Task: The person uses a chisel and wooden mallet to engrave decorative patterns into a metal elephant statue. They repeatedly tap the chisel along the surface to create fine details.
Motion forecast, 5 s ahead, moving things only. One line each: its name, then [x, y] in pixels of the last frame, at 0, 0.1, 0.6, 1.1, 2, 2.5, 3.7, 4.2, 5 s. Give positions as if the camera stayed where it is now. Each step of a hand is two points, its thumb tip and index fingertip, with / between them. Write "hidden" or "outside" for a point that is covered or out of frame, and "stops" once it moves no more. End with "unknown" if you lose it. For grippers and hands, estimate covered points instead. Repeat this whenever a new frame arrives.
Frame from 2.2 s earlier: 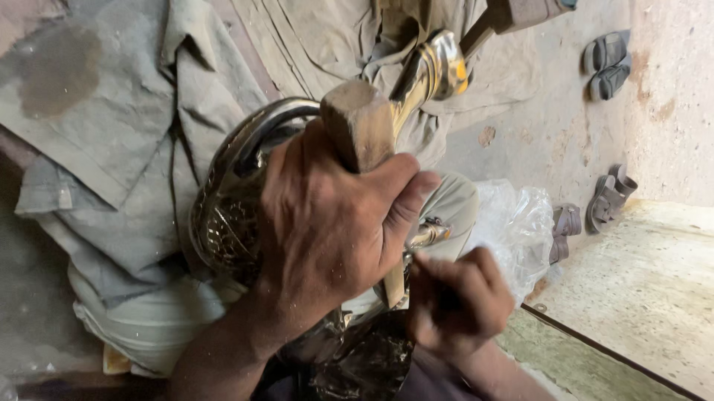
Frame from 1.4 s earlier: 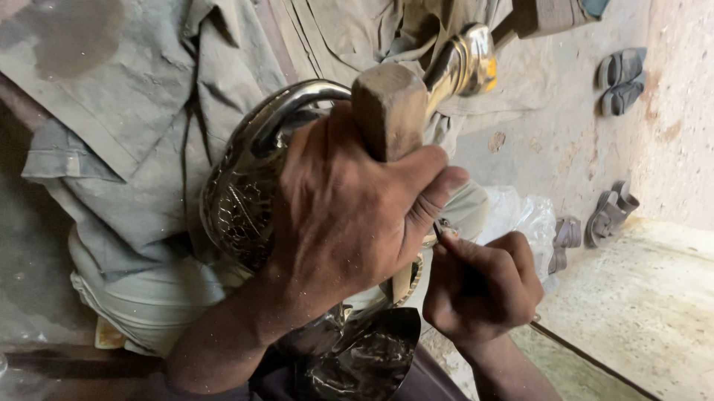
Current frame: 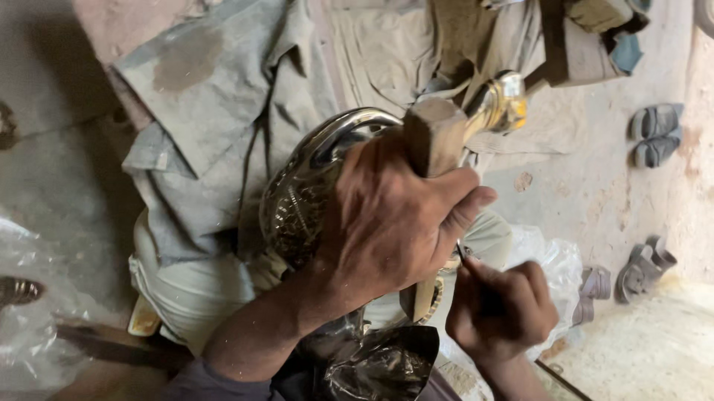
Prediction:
wooden mallet stick: [427, 200] [427, 194] [425, 195] [422, 186] [430, 194] [427, 184] [427, 202] [425, 194] [425, 208]
thin dark metal chisel: [465, 257] [466, 241] [465, 257] [468, 247] [460, 280] [455, 261] [461, 274] [467, 265] [478, 249]
left hand: [490, 203]/[455, 192] [488, 200]/[460, 175] [482, 202]/[449, 190] [478, 198]/[447, 187] [489, 207]/[451, 185] [463, 216]/[441, 203] [471, 220]/[453, 197] [469, 220]/[446, 202] [476, 229]/[451, 204]
right hand: [467, 258]/[478, 259] [467, 261]/[479, 264] [469, 256]/[481, 258] [470, 254]/[481, 261] [451, 272]/[464, 254] [457, 262]/[464, 250] [466, 250]/[464, 243] [477, 262]/[472, 258] [475, 256]/[474, 254]

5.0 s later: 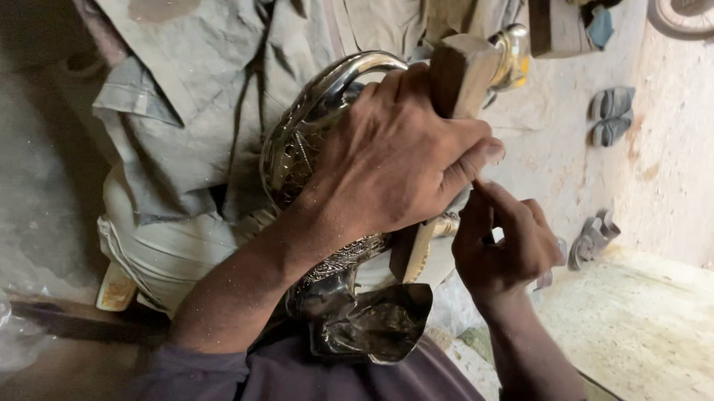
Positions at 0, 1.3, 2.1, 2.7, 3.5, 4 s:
wooden mallet stick: [442, 150] [443, 170] [447, 141] [447, 134] [444, 134] [443, 139]
thin dark metal chisel: [482, 198] hidden [462, 229] [460, 219] [458, 202] [451, 225]
flat grey sharpening stone: [457, 200] [457, 211] [466, 189] hidden hidden hidden
left hand: [499, 164]/[463, 151] [494, 162]/[456, 162] [499, 150]/[453, 141] [499, 147]/[458, 139] [491, 145]/[451, 137] [501, 146]/[464, 133]
right hand: [478, 206]/[480, 201] [477, 204]/[481, 192] [450, 233]/[468, 211] [466, 221]/[472, 213] [461, 206]/[467, 203] [457, 206]/[465, 198]

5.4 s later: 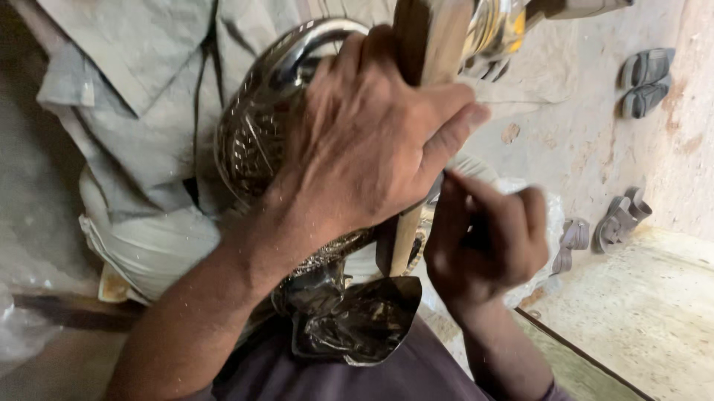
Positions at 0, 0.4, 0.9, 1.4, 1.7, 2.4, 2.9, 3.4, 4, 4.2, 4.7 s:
wooden mallet stick: [417, 117] [423, 140] [340, 146] [373, 243] [419, 201] [444, 128] hidden hidden hidden hidden [670, 40]
thin dark metal chisel: [453, 180] [440, 227] [449, 229] [428, 233] [433, 259] hidden hidden hidden hidden hidden hidden
thick round metal chisel: hidden hidden hidden hidden hidden outside [94, 356] [106, 232] [87, 184] [140, 155] [304, 151]
flat grey sharpening stone: [435, 187] [410, 191] [367, 198] [105, 341] hidden hidden hidden hidden hidden hidden hidden
left hand: [485, 132]/[450, 118] [488, 143]/[454, 125] [333, 142]/[349, 129] [56, 319]/[70, 321] [135, 309]/[130, 309] outside/[193, 380] [138, 357]/[85, 336] [159, 247]/[112, 202] [162, 214]/[100, 155] [213, 193]/[152, 135] [337, 170]/[303, 125]
right hand: [453, 195]/[458, 198] [448, 200]/[452, 190] [432, 243]/[440, 220] [427, 251]/[428, 222] [454, 251]/[474, 213] [519, 138]/[495, 148] [388, 85]/[402, 74] [451, 57]/[454, 59] [387, 75]/[394, 81] [448, 74]/[429, 89] [547, 179]/[590, 146]

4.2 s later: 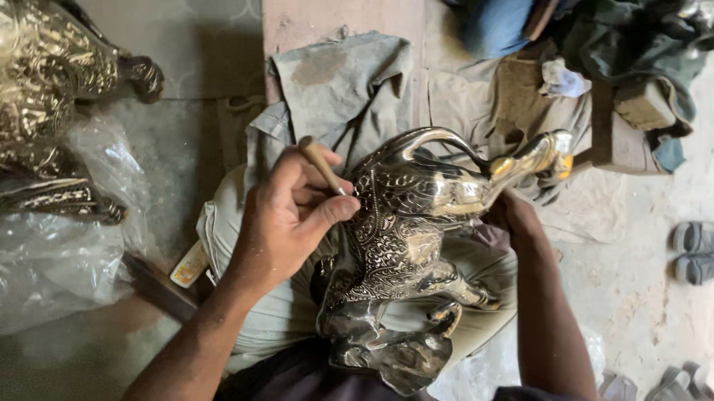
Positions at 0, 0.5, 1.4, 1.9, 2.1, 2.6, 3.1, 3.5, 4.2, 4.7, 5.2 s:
wooden mallet stick: hidden [652, 182] [527, 204] [500, 151] [503, 165] [579, 247] [622, 238] [579, 181] [503, 170] [451, 268] [519, 207]
thick round metal chisel: [327, 173] [409, 191] [408, 198] [411, 193] [415, 195] [380, 154] [462, 185] [465, 184] [408, 182] [376, 194] [383, 176]
left hand: [354, 201]/[335, 165] [423, 207]/[414, 177] [422, 208]/[408, 193] [425, 208]/[416, 189] [427, 210]/[419, 191] [408, 186]/[385, 155] [458, 211]/[472, 166] [455, 209]/[470, 175] [423, 191]/[406, 178] [416, 208]/[388, 190] [417, 197]/[398, 182]
right hand: [499, 185]/[482, 193] [568, 262]/[603, 245] [557, 215]/[571, 206] [565, 222]/[575, 205] [575, 224]/[587, 208] [552, 278]/[592, 277] [557, 285]/[589, 270] [582, 255]/[610, 224] [606, 220]/[621, 210] [551, 234]/[581, 205] [590, 237]/[597, 207]

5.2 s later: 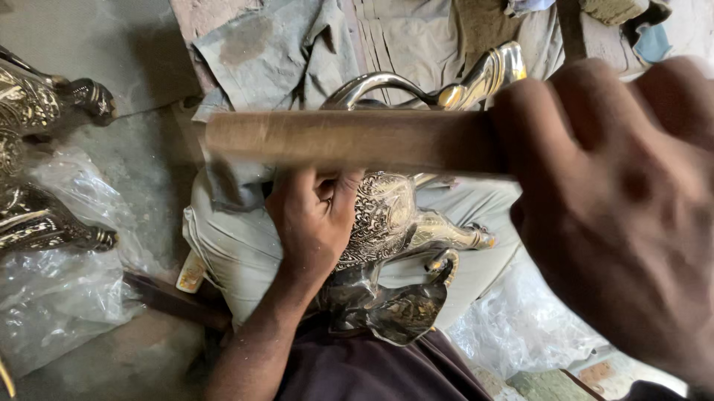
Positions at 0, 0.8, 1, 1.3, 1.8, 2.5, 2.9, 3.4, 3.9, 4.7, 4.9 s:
wooden mallet stick: [446, 143] [567, 111] [602, 92] [457, 69] [523, 84] [570, 120] [505, 73] [425, 89] [429, 107] [537, 190] [510, 180]
thick round metal chisel: [314, 152] [310, 114] [306, 135] [316, 145] [368, 120] [413, 134] [380, 114] [342, 141] [373, 137] [423, 130] [423, 143]
left hand: [359, 164]/[338, 154] [346, 128]/[327, 116] [338, 145]/[311, 130] [349, 153]/[326, 158] [377, 152]/[360, 121] [375, 142]/[425, 116] [384, 144]/[376, 117] [360, 147]/[343, 136] [368, 147]/[349, 145] [415, 157]/[430, 113] [396, 146]/[425, 127]
right hand: [530, 153]/[522, 118] [577, 179]/[608, 164] [575, 171]/[615, 158] [569, 96]/[586, 60] [589, 93]/[582, 80] [528, 183]/[554, 164] [558, 113]/[551, 91] [507, 81]/[506, 60] [534, 84]/[510, 64] [498, 230]/[523, 215] [497, 219]/[520, 202]

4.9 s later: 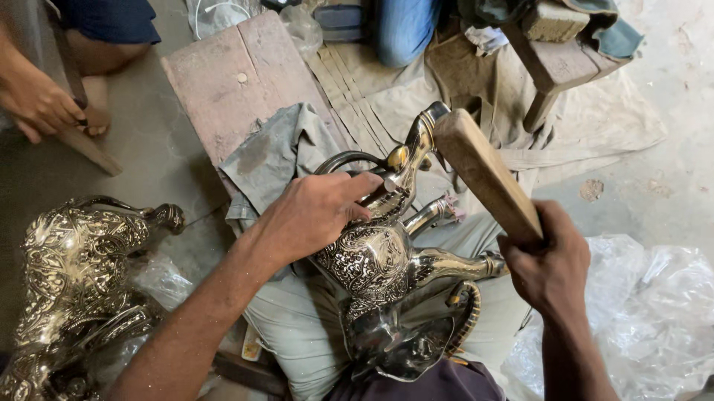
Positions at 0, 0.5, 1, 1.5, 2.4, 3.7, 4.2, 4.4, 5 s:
wooden mallet stick: [502, 195] [500, 185] [532, 189] [473, 232] [490, 233] [468, 234] [514, 172] [442, 166] [439, 148]
thick round metal chisel: [377, 194] [369, 191] [371, 193] [364, 197] [372, 197] [359, 186] [335, 194] stops
left hand: [355, 203]/[373, 181] [348, 206]/[367, 184] [346, 206]/[369, 184] [341, 202]/[369, 186] [337, 203]/[370, 187] [348, 201]/[354, 178] [347, 209]/[333, 191] [346, 209]/[334, 190] [341, 212]/[328, 185]
right hand: [502, 237]/[521, 214] [494, 230]/[508, 206] [498, 242]/[510, 217] [489, 257]/[502, 231] [490, 295]/[507, 255] [492, 273]/[501, 244] [506, 219]/[525, 196] [476, 200]/[487, 178] [467, 206]/[475, 185]

